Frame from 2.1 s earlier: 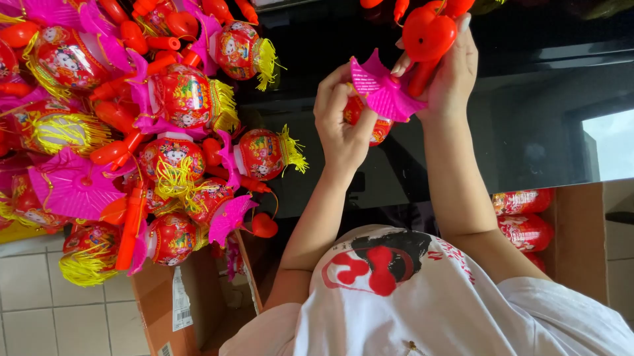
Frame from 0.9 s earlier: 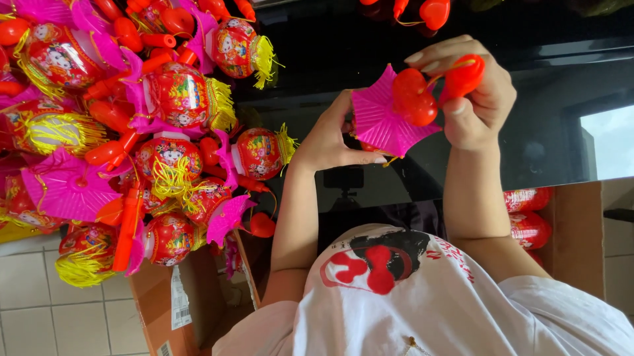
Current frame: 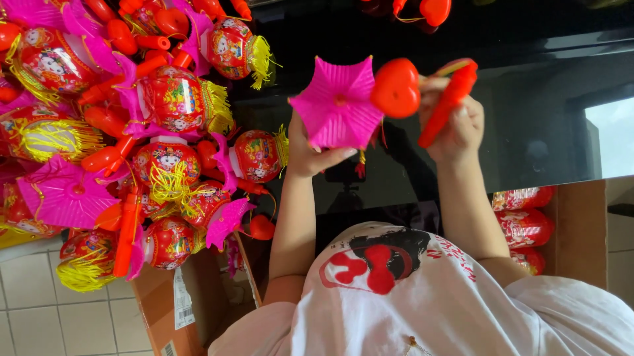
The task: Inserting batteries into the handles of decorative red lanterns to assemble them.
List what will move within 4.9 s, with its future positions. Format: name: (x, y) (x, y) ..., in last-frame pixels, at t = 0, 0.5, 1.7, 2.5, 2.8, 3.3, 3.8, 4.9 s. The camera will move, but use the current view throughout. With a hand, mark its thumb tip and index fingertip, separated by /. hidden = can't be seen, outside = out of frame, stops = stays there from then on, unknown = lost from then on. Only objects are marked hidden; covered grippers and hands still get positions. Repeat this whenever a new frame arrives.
red lantern with pink roof: (337, 109) (335, 99) (338, 97) (325, 95) (291, 91) stops
red lantern handle tube: (446, 107) (394, 92) (386, 104) (385, 80) (380, 84) (383, 91) (394, 101) (384, 103)
left hand: (349, 146)/(326, 101) (331, 115)/(331, 86) (367, 130)/(324, 80) (337, 98)/(281, 82) (386, 100)/(359, 71) (365, 71)/(375, 58) (367, 79)/(375, 67) (356, 79)/(369, 68)
right hand: (457, 108)/(425, 91) (411, 68)/(375, 73) (397, 91)/(372, 94) (382, 95)/(390, 62) (389, 102)/(393, 76) (403, 105)/(392, 114) (408, 112)/(401, 120) (389, 119)/(399, 104)

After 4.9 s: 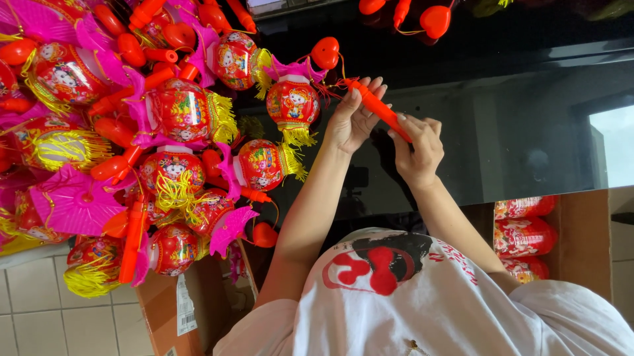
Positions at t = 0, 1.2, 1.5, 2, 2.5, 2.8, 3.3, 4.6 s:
red lantern handle tube: (384, 114) (386, 119) (364, 137) (402, 54) (384, 110) (384, 107) (410, 77) (392, 124)
blue and white battery: hidden hidden (354, 100) (361, 108) (365, 100) (370, 99) (390, 82) (389, 86)
blue and white battery: hidden hidden hidden (369, 113) (375, 102) (378, 103) hidden (403, 80)
left hand: (357, 90)/(369, 79) (352, 82)/(367, 77) (344, 79)/(362, 77) (359, 84)/(386, 80) (358, 85)/(375, 80) (360, 85)/(373, 77) (360, 87)/(364, 73) (362, 92)/(367, 79)
right hand: (388, 129)/(398, 115) (389, 131)/(397, 122) (375, 157)/(368, 158) (416, 32)/(427, 9) (365, 114)/(376, 87) (371, 110)/(371, 92) (390, 95)/(394, 69) (402, 139)/(406, 120)

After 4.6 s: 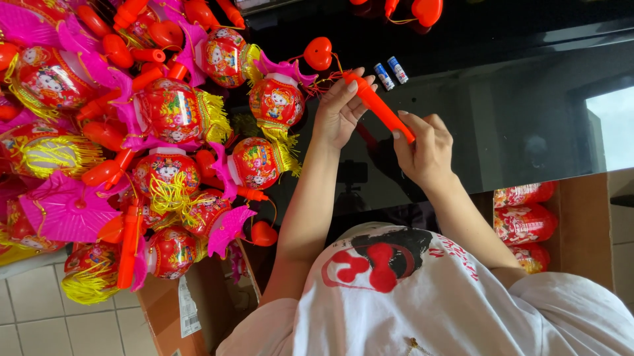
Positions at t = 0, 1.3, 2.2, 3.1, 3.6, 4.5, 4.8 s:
red lantern with pink roof: (276, 100) (276, 100) (276, 100) (385, 94) (358, 113) (406, 101) (404, 112)
red lantern handle tube: (386, 115) (385, 110) (390, 110) (477, 47) (507, 69) (541, 39) (524, 36)
left hand: (355, 84)/(360, 70) (354, 85)/(359, 70) (366, 90)/(366, 70) (330, 165)/(336, 143) (372, 151)/(319, 76) (376, 151)/(347, 89) (324, 114)/(329, 72)
right hand: (397, 130)/(400, 110) (382, 120)/(397, 111) (385, 116)/(399, 110) (509, 55)/(490, 50) (553, 83)/(506, 70) (574, 53)/(514, 42) (556, 47)/(511, 16)

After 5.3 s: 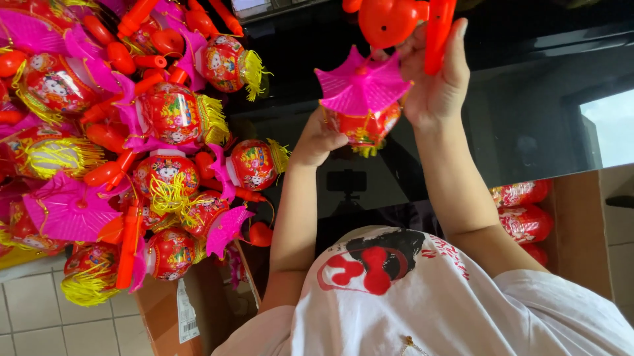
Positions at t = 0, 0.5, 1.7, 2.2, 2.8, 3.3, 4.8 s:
red lantern with pink roof: (364, 104) (325, 88) (329, 85) (334, 90) (356, 112) (357, 140) (336, 152)
red lantern handle tube: (438, 35) (391, 60) (387, 74) (387, 89) (419, 106) (424, 116) (404, 189)
left hand: (350, 137)/(354, 108) (313, 107)/(318, 80) (323, 107)/(316, 77) (348, 128)/(320, 85) (362, 145)/(325, 93) (346, 186)/(331, 137) (310, 162)/(299, 120)
right hand: (465, 26)/(418, 42) (397, 70)/(382, 72) (394, 82)/(377, 79) (394, 96)/(392, 87) (406, 104)/(403, 91) (411, 128)/(423, 117) (377, 192)/(422, 128)

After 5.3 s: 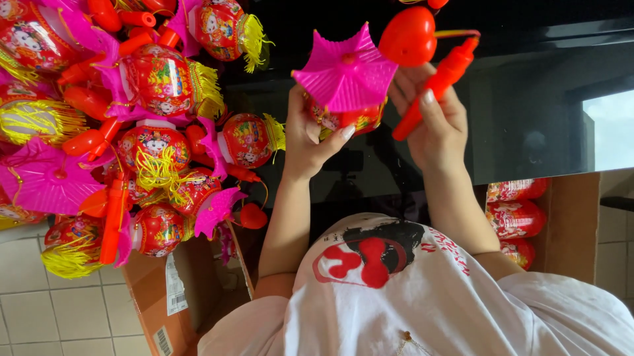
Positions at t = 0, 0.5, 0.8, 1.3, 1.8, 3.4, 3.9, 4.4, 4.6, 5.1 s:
red lantern with pink roof: (345, 87) (345, 96) (346, 107) (205, 190) (179, 179) (223, 251) stops
red lantern handle tube: (426, 99) (387, 109) (388, 119) (239, 173) (184, 165) hidden hidden hidden hidden hidden
red lantern with pink roof: (158, 79) (158, 79) hidden hidden hidden hidden hidden (364, 37) (396, 65) (384, 99)
left hand: (350, 131)/(320, 79) (359, 113)/(325, 80) (361, 141)/(311, 97) (223, 211)/(169, 195) (176, 182)/(181, 178) (280, 157)/(263, 145) (273, 154)/(259, 136) (272, 168)/(258, 152) (275, 158)/(219, 132) (290, 126)/(287, 128)
right hand: (419, 89)/(411, 60) (392, 94)/(369, 88) (391, 116)/(374, 108) (236, 192)/(215, 172) (188, 191)/(187, 151) unknown

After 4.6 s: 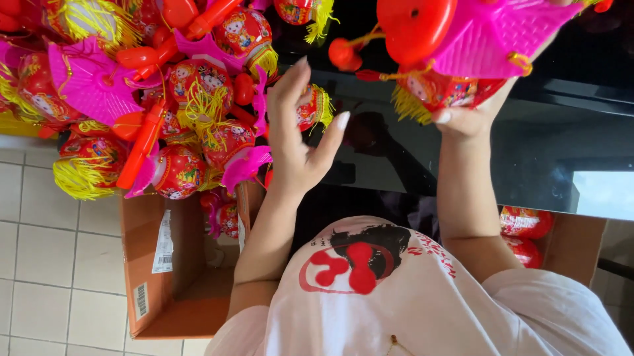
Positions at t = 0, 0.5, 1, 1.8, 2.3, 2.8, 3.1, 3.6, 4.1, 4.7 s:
red lantern with pink roof: (471, 59) (451, 88) (430, 93) (412, 73) (403, 67) (401, 72) (409, 79) (405, 102) (401, 101) (390, 133)
left hand: (343, 114)/(307, 70) (366, 87)/(358, 90) (402, 100)/(388, 117) (392, 86)/(380, 102) (381, 83)/(371, 92) (380, 83)/(369, 96) (381, 91)/(372, 101) (388, 114)/(377, 116) (374, 100)/(367, 107) (367, 113)/(360, 118)
right hand: (409, 84)/(500, 7) (437, 129)/(509, 57) (393, 139)/(493, 98) (405, 132)/(432, 128) (412, 149)/(407, 152) (420, 136)/(426, 135) (422, 125)/(424, 130) (439, 93)/(443, 96) (447, 107)/(447, 110) (446, 120)/(434, 114)

